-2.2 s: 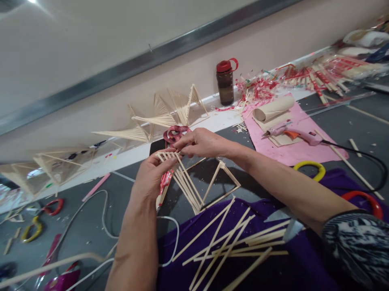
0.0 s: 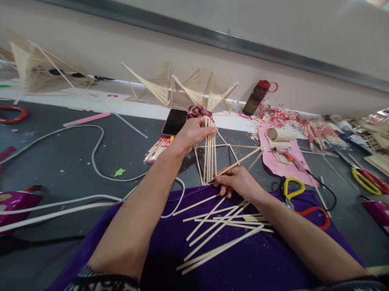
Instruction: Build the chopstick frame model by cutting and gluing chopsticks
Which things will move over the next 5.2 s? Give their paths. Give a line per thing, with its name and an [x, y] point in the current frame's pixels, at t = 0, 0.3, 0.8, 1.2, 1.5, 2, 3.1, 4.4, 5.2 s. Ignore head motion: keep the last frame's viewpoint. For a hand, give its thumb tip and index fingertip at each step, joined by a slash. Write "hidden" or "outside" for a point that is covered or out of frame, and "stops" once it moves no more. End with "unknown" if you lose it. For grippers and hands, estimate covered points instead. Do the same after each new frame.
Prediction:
right hand: [214, 178]/[214, 181] [214, 178]/[214, 181] [214, 179]/[215, 181] [214, 179]/[215, 181] [215, 179]/[215, 181] [214, 178]/[215, 180] [219, 179]/[217, 178] [215, 179]/[215, 176] [234, 189]/[230, 190]

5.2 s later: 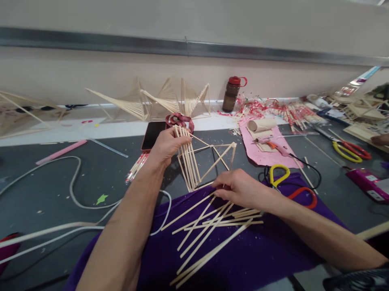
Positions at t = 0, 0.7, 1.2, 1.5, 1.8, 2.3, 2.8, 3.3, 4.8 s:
pink hot glue gun: [273, 145] [279, 143] [281, 132] [284, 126] [311, 119] [251, 183] [236, 184] [228, 192] [224, 200]
right hand: [217, 192]/[214, 194] [287, 142]/[286, 142] [285, 137]/[283, 140] [286, 134]/[283, 131] [299, 135]/[298, 128] [255, 202]/[246, 195] [240, 197]/[231, 182] [237, 203]/[224, 188] [234, 206]/[221, 193]

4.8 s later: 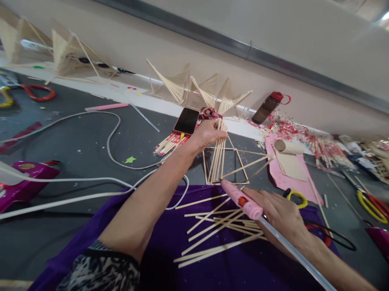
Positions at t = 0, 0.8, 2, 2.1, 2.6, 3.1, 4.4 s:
pink hot glue gun: [244, 201] [244, 203] [242, 206] [241, 206] [240, 208] [245, 206] [296, 166]
right hand: [253, 211]/[244, 194] [254, 212]/[245, 195] [257, 213]/[242, 196] [257, 214]/[242, 196] [258, 214]/[241, 197] [255, 218]/[245, 198] [295, 168]/[304, 176]

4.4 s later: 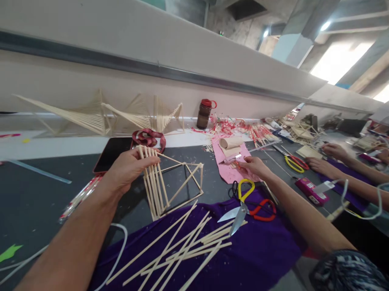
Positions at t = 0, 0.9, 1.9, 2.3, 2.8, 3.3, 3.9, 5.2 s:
right hand: [238, 163]/[247, 166] [185, 214]/[174, 209] [168, 201]/[170, 202] [169, 201]/[169, 203] [168, 202]/[170, 204] [165, 206]/[166, 206] [173, 215]/[168, 210] [193, 222]/[182, 219]

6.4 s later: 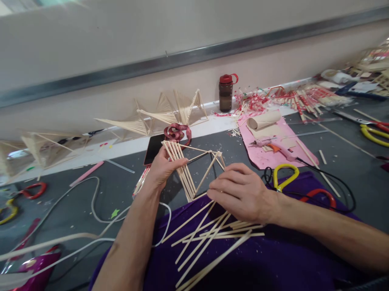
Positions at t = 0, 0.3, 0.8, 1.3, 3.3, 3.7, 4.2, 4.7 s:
left hand: [187, 161]/[178, 143] [169, 157]/[161, 147] [164, 154]/[158, 146] [203, 170]/[202, 158] unknown
right hand: [219, 197]/[210, 197] [265, 136]/[253, 132] [295, 113]/[286, 131] [230, 166]/[226, 158] [244, 142]/[243, 146] [243, 144]/[242, 148] stops

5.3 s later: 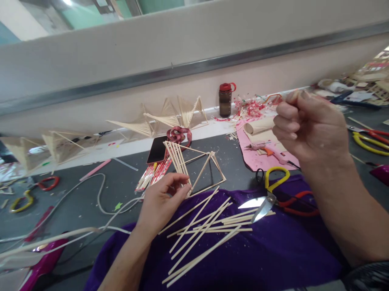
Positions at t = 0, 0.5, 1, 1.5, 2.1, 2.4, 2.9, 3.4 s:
left hand: [189, 186]/[188, 181] [275, 264]/[275, 201] unknown
right hand: [296, 96]/[300, 106] [302, 195]/[302, 203] [280, 148]/[279, 148] [218, 197]/[210, 186] [194, 199]/[195, 200] [199, 216]/[204, 220] [264, 217]/[267, 220] [234, 170]/[230, 168]

